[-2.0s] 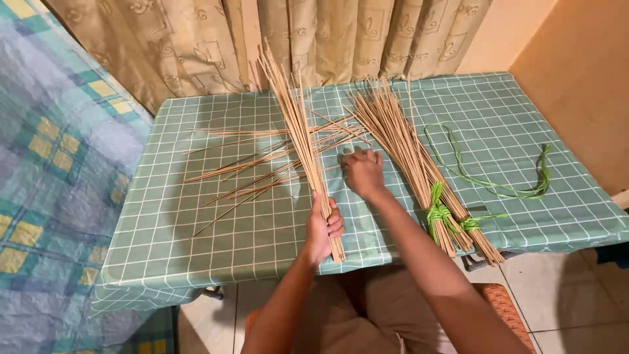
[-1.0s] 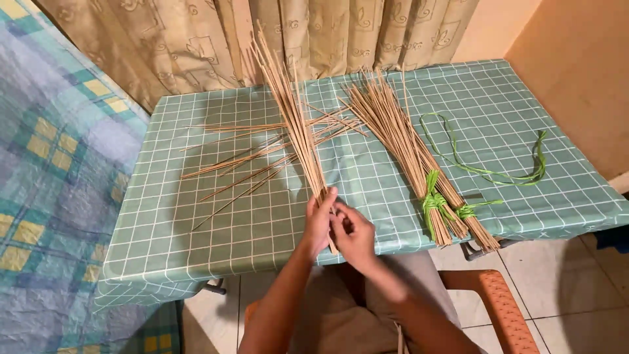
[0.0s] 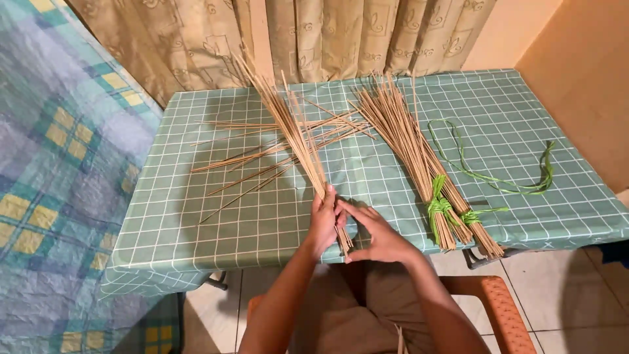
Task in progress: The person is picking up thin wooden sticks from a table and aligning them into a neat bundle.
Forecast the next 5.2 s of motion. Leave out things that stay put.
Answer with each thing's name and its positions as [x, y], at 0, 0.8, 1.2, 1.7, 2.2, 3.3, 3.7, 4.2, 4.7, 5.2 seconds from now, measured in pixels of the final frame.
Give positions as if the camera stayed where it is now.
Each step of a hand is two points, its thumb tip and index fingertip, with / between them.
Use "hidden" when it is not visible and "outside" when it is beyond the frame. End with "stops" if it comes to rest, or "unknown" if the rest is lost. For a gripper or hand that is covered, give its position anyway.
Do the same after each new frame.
untied bundle of thin wooden sticks: [305, 155] [306, 147] [311, 148] [303, 147] [300, 148] [286, 154] [275, 158] [270, 157] [283, 157] [335, 129]
thin wooden stick: [269, 178] [269, 178] [284, 162] [357, 155] [365, 195] [393, 213] [421, 199] [500, 189] [473, 149] [361, 173]
left hand: [330, 185]/[336, 194] [331, 184]/[339, 195] [331, 182]/[340, 193] [329, 182]/[338, 194] [323, 184]/[334, 194] [314, 182]/[321, 182] [307, 182]/[309, 179] [306, 182]/[311, 181] [312, 181]/[318, 185] [363, 186]/[358, 191]
right hand: [343, 267]/[340, 203] [361, 168]/[359, 140] [338, 158]/[339, 153] [376, 189]/[378, 193] [395, 219]/[389, 220] [420, 228]/[406, 218] [449, 205]/[432, 197] [506, 206]/[488, 192] [488, 196]/[484, 185] [358, 204]/[356, 199]

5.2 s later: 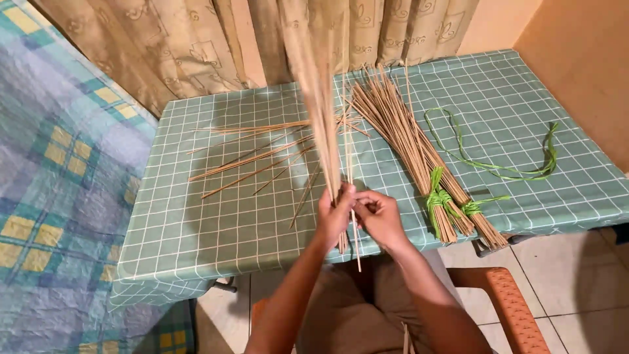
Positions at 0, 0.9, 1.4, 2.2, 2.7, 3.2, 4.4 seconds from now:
untied bundle of thin wooden sticks: [323, 128] [307, 105] [316, 109] [312, 142] [303, 134] [337, 136] [340, 146]
thin wooden stick: [313, 177] [313, 177] [313, 177] [313, 177] [308, 152] [350, 146] [331, 157]
left hand: [355, 183]/[351, 189] [336, 131]/[348, 157] [343, 144]/[352, 158] [315, 179]/[336, 193] [310, 183]/[333, 197] [312, 194]/[357, 208] [355, 204]/[353, 209]
right hand: [352, 202]/[349, 197] [378, 236]/[368, 193] [368, 230]/[367, 194] [342, 148]/[340, 146] [336, 156]/[335, 161] [367, 143]/[362, 150] [351, 151]/[350, 150]

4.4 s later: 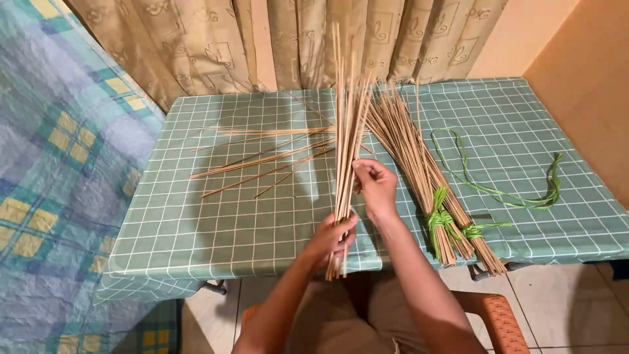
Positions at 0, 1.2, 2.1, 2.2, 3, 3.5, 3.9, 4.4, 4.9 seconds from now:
untied bundle of thin wooden sticks: [346, 157] [321, 156] [322, 153] [323, 154] [301, 153] [282, 161] [279, 165] [289, 161] [305, 146]
thin wooden stick: hidden [341, 130] [372, 164] [370, 173] [318, 183] hidden hidden hidden hidden
left hand: [356, 217]/[353, 221] [314, 192]/[337, 209] [316, 193]/[338, 210] [315, 194]/[338, 211] [330, 201]/[326, 206] [313, 194]/[315, 194] [306, 191]/[315, 200] [309, 191]/[318, 202] [306, 192]/[337, 203]
right hand: [357, 163]/[356, 162] [359, 153]/[358, 140] [375, 208]/[376, 192] [371, 207]/[376, 189] [324, 252]/[326, 232] [335, 283]/[338, 243] [330, 273]/[337, 250] [343, 216]/[347, 214] [338, 163]/[329, 143]

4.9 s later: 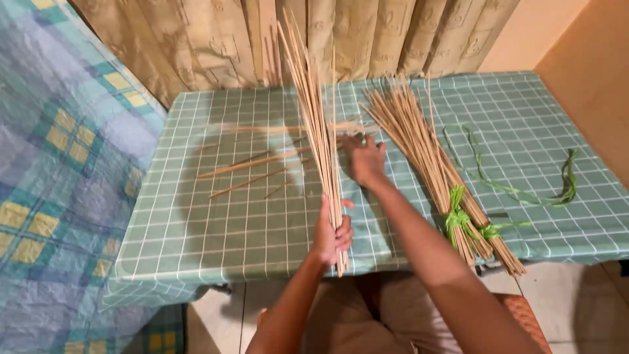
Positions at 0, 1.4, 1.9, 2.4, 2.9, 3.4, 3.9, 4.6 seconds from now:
untied bundle of thin wooden sticks: [320, 148] [321, 149] [309, 154] [313, 153] [314, 150] [311, 149] stops
thin wooden stick: [288, 168] [340, 192] [333, 183] hidden hidden hidden hidden hidden
small bunch of thin wooden sticks: [279, 156] [279, 156] [279, 156] [279, 156] [279, 156] [289, 157] [297, 173] [340, 170]
left hand: [322, 195]/[354, 206] [348, 200]/[347, 213] [343, 200]/[347, 216] [314, 196]/[339, 211] [314, 191]/[339, 206] [314, 189]/[338, 204] [314, 192]/[338, 205] [319, 195]/[340, 210]
right hand: [351, 164]/[342, 142] [347, 233]/[346, 226] [346, 238]/[356, 227] [369, 208]/[363, 216] [352, 149]/[347, 143] [338, 152]/[337, 148] [350, 162]/[346, 153] [370, 192]/[352, 165]

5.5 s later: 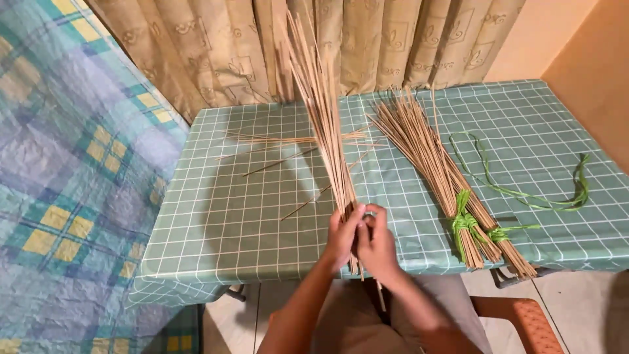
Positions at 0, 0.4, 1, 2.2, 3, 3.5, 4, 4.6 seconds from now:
untied bundle of thin wooden sticks: [331, 152] [323, 150] [300, 165] [302, 164] [310, 158] [315, 154] [305, 156] [277, 162]
thin wooden stick: [330, 185] [330, 185] [330, 185] [330, 185] [362, 157] [328, 161] [333, 191] hidden
left hand: [366, 203]/[362, 211] [356, 196]/[352, 211] [331, 192]/[338, 202] [333, 194]/[336, 205] [337, 191]/[340, 204] [349, 196]/[343, 207] [344, 199]/[342, 206] [316, 189]/[336, 210]
right hand: [362, 224]/[363, 208] [352, 232]/[355, 220] [391, 300]/[369, 237] [366, 166]/[359, 156] [395, 194]/[387, 173] [351, 233]/[348, 220] [351, 251]/[351, 248] [353, 253]/[351, 230]

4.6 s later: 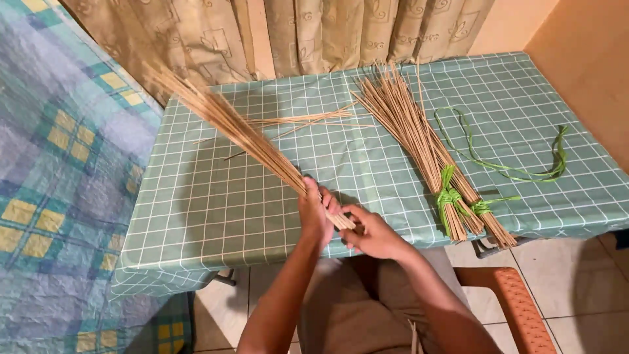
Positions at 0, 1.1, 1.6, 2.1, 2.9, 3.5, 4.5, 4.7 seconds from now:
untied bundle of thin wooden sticks: [258, 148] [270, 205] [268, 210] [254, 212] [237, 203] [257, 191] [260, 199] [256, 199]
left hand: [301, 174]/[322, 195] [315, 183]/[325, 176] [317, 189]/[328, 189] [316, 190]/[326, 189] [313, 186]/[325, 185] [326, 175]/[337, 171] [320, 180]/[328, 172] [322, 179]/[330, 171]
right hand: [341, 237]/[339, 215] [396, 188]/[395, 179] [387, 188]/[385, 177] [381, 195]/[378, 185] [382, 194]/[377, 187] [392, 184]/[389, 178] [388, 186]/[383, 185] [384, 190]/[384, 182]

